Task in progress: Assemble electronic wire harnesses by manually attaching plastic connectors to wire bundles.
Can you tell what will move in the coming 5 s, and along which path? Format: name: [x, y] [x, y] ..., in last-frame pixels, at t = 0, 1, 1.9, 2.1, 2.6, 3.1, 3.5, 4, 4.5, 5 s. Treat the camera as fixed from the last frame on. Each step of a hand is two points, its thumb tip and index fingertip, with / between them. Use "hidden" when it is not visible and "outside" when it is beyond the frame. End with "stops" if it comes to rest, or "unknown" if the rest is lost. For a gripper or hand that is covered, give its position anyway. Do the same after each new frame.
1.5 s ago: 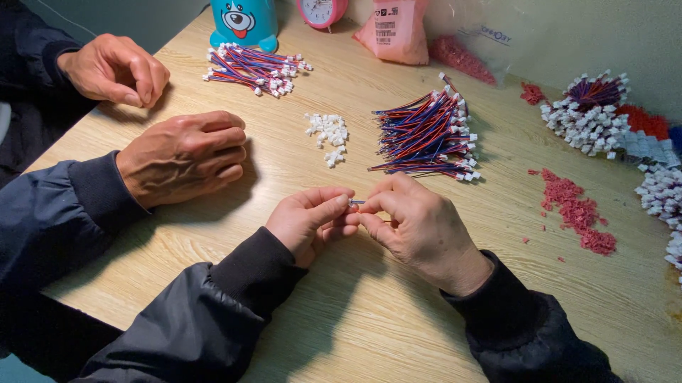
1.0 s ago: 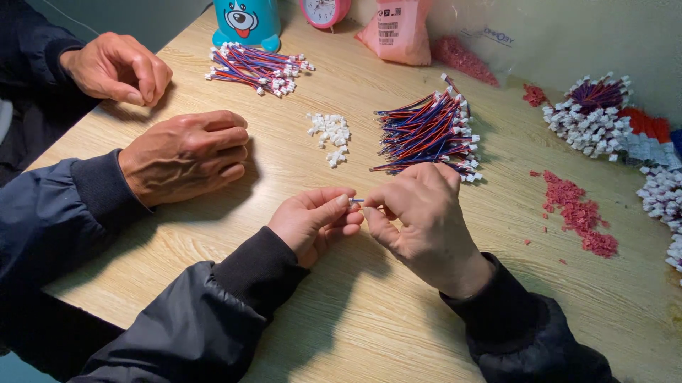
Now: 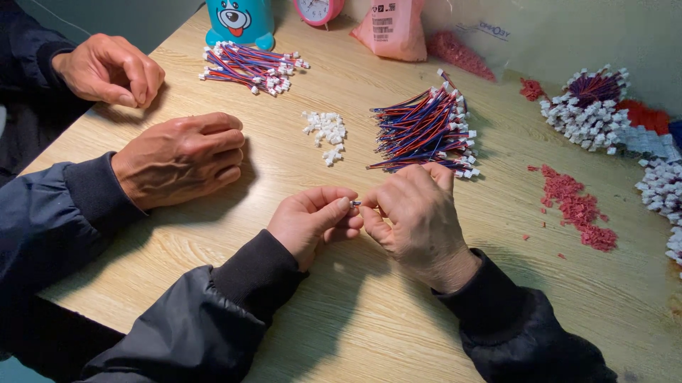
red and blue wire harness: [358, 203] [239, 204] stops
red and blue wire harness: hidden hidden [436, 174] [439, 174] [451, 196] [407, 214] [380, 215] [373, 203] stops
red and blue wire harness: hidden hidden [442, 166] [444, 167] [453, 179] [462, 192] stops
left hand: [351, 202]/[355, 196] [186, 201]/[193, 195] [421, 196]/[426, 160] [435, 192]/[434, 160] [430, 202]/[433, 195] [362, 222]/[365, 219] [371, 220]/[375, 217] [365, 204]/[365, 204] [366, 198]/[364, 200] [365, 197]/[364, 196]
right hand: [361, 200]/[372, 212] [472, 147]/[467, 146] [464, 177]/[469, 165] [461, 180]/[467, 163] [433, 213]/[440, 192] [450, 209]/[450, 207] [383, 216]/[386, 223] [384, 207]/[386, 215] [380, 206]/[381, 210] [385, 198]/[388, 212]

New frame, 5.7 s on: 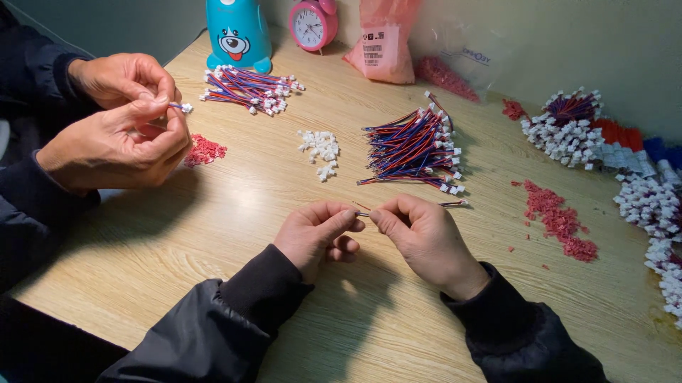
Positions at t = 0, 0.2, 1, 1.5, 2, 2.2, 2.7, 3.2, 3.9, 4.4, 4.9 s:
red and blue wire harness: [364, 214] [364, 222] [354, 221] [355, 223] [356, 224] [358, 223] [358, 222] [355, 217] [360, 227] stops
left hand: [356, 211]/[358, 212] [351, 219]/[354, 221] [322, 180]/[321, 177] [326, 188]/[315, 195] [323, 203]/[324, 198] [335, 212]/[342, 207] [345, 218]/[347, 211] [346, 218]/[346, 214] [342, 216]/[351, 213] [345, 217]/[354, 215] [346, 221]/[354, 216]
right hand: [373, 211]/[374, 220] [365, 219]/[362, 216] [357, 222]/[357, 224] [359, 224]/[359, 225] [362, 222]/[361, 225] [363, 222]/[362, 225] [364, 219]/[363, 223] [363, 219]/[363, 224] [362, 225]/[367, 230] stops

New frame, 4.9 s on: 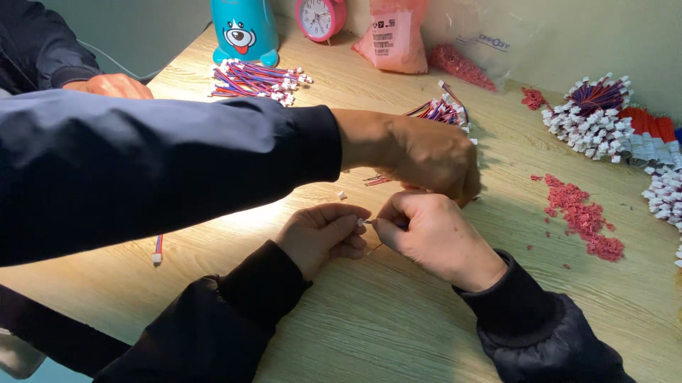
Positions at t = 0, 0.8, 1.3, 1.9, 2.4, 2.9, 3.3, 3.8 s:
red and blue wire harness: [373, 227] [371, 226] [369, 225] [364, 227] [358, 209] [360, 209] [360, 210] [367, 206]
small white plastic connector: [360, 221] [359, 220] [359, 217] [359, 219] [351, 206] [351, 208] [353, 209] [334, 203]
left hand: [356, 220]/[364, 214] [354, 219]/[356, 198] [355, 217]/[357, 207] [356, 219]/[358, 216] [345, 201]/[348, 205] [347, 204]/[353, 212] [350, 204]/[355, 214] [330, 200]/[334, 205]
right hand: [376, 227]/[380, 231] [378, 222]/[379, 226] [375, 223]/[375, 228] [365, 219]/[372, 226] [359, 219]/[359, 218] [367, 214]/[371, 218] [367, 212]/[371, 219] [364, 207]/[366, 199]

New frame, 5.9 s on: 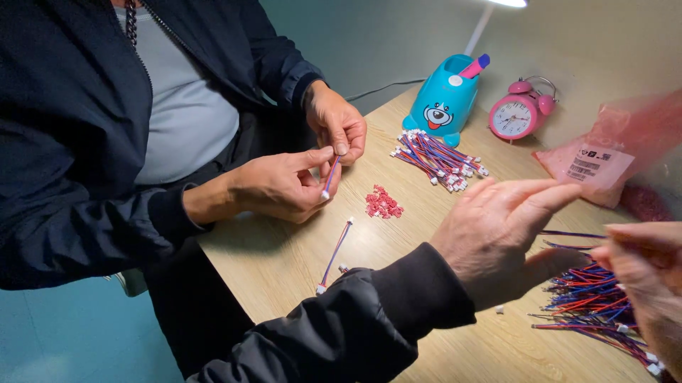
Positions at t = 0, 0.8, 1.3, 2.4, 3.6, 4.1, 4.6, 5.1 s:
red and blue wire harness: [575, 238] [450, 188] [433, 180] [432, 180] [444, 183] [448, 187] [434, 177] [446, 189]
left hand: [578, 254]/[579, 186] [447, 194]/[450, 194] [431, 185]/[431, 187] [430, 185]/[431, 190] [437, 206]/[436, 187] [451, 187]/[450, 183] [447, 185]/[450, 199] [442, 194]/[445, 192]
right hand: [614, 248]/[617, 229] [460, 194]/[462, 181] [453, 190]/[441, 179] [455, 191]/[441, 172] [406, 215]/[419, 206] [326, 210]/[335, 212] [441, 179]/[440, 171] [468, 186]/[458, 183]

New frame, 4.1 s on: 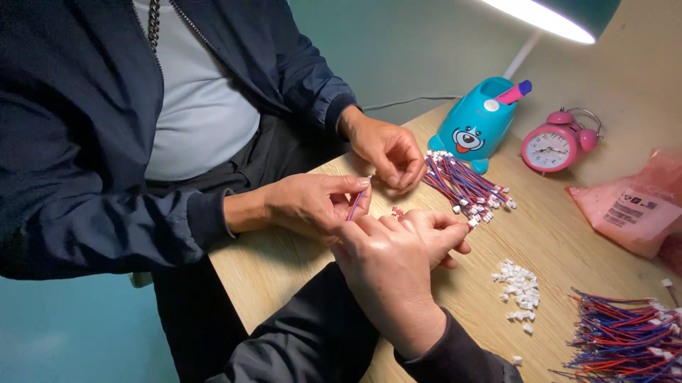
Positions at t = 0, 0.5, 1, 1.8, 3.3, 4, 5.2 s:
red and blue wire harness: [470, 223] [457, 213] [467, 223] [463, 221] [445, 208] [465, 211] [452, 209]
left hand: [474, 224]/[473, 219] [470, 222]/[471, 236] [463, 228]/[465, 225] [463, 225]/[462, 222] [447, 213]/[442, 212] [442, 217]/[435, 219] [437, 201]/[434, 204]
right hand: [337, 238]/[347, 241] [467, 219]/[466, 210] [493, 224]/[481, 218] [467, 230]/[462, 218] [444, 197]/[444, 208] [496, 193]/[498, 208] [461, 215]/[459, 219]

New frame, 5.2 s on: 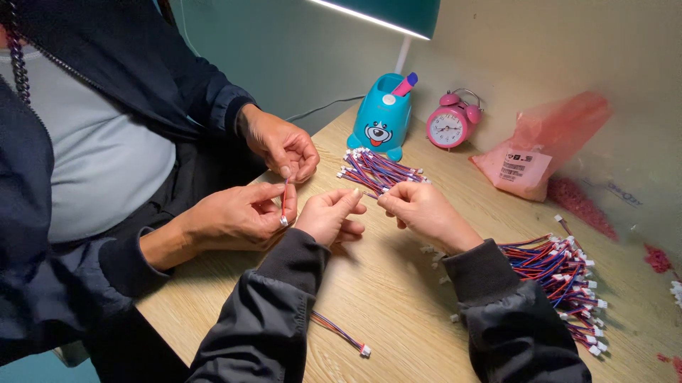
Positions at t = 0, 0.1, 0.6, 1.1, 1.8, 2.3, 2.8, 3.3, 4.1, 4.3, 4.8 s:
red and blue wire harness: [373, 196] [373, 196] [370, 199] [369, 199] [371, 200] [368, 200] [365, 197] [364, 201] [372, 219] [379, 237] [465, 248]
left hand: [359, 191]/[360, 195] [360, 194]/[362, 196] [363, 195]/[363, 197] [363, 193]/[363, 197] [362, 194]/[363, 196] [359, 194]/[362, 197] [357, 195]/[359, 198] [360, 193]/[363, 193] [345, 182]/[346, 182] [343, 198]/[346, 192] [381, 208]/[384, 200]
right hand: [381, 199]/[382, 204] [381, 201]/[382, 205] [377, 203]/[377, 204] [376, 204]/[377, 205] [373, 204]/[375, 206] [375, 203]/[375, 206] [371, 197]/[371, 202] [367, 205]/[366, 205] [380, 223]/[379, 224] [389, 242]/[385, 242] [470, 256]/[468, 257]

